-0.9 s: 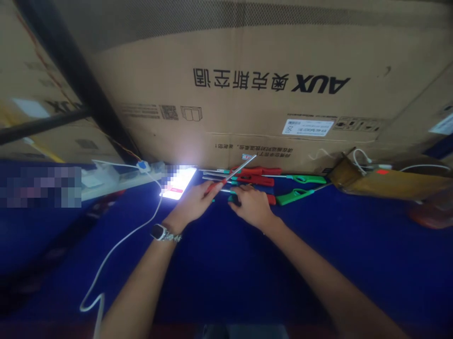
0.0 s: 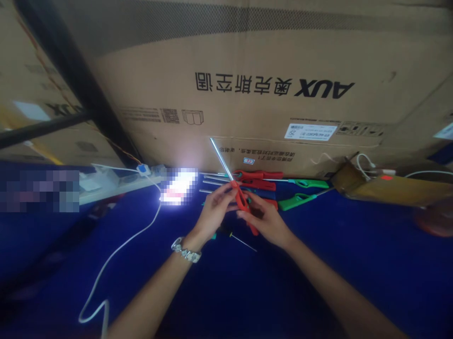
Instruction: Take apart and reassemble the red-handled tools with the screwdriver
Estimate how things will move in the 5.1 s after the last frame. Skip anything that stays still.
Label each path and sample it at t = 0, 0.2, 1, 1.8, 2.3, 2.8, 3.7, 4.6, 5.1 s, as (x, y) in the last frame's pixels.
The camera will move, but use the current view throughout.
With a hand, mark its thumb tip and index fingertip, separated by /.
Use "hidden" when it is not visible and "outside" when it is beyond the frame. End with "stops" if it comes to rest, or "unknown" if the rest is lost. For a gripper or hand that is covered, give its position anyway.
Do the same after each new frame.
red lighter handle casing: (243, 203) (244, 204) (242, 201) (253, 202) (256, 199) (263, 194) (248, 203) (264, 197) (265, 193)
metal lighter tube with wires: (222, 158) (222, 160) (210, 178) (217, 187) (207, 178) (198, 169) (191, 153) (205, 166) (218, 185)
left hand: (239, 189)/(240, 184) (239, 192)/(241, 184) (238, 195)/(235, 190) (235, 191)/(235, 191) (228, 183)/(230, 190) (217, 179)/(218, 189) (208, 165)/(210, 178) (208, 162)/(206, 170) unknown
right hand: (237, 215)/(236, 192) (240, 217)/(237, 195) (239, 208)/(239, 193) (256, 193)/(250, 201) (250, 198)/(251, 200) (258, 193)/(258, 197) (240, 220)/(240, 208) (273, 190)/(275, 192) (275, 187)/(278, 190)

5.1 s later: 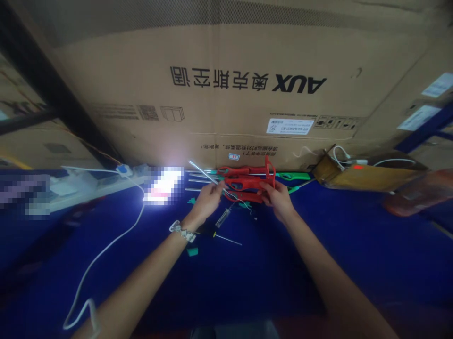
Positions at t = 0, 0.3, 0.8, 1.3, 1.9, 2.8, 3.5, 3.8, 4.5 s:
red lighter handle casing: (249, 187) (247, 188) (244, 177) (237, 167) (239, 177) (239, 177) (233, 172) (229, 175) (235, 173)
metal lighter tube with wires: (199, 182) (206, 192) (218, 195) (218, 195) (218, 195) (218, 195) (218, 195) (218, 195) hidden
right hand: (258, 181)/(262, 184) (256, 183)/(258, 185) (248, 176)/(248, 179) (243, 172)/(239, 161) (211, 236)/(210, 224) (233, 205)/(231, 209) (242, 184)/(239, 178) (234, 184)/(235, 181) (223, 195)/(221, 189)

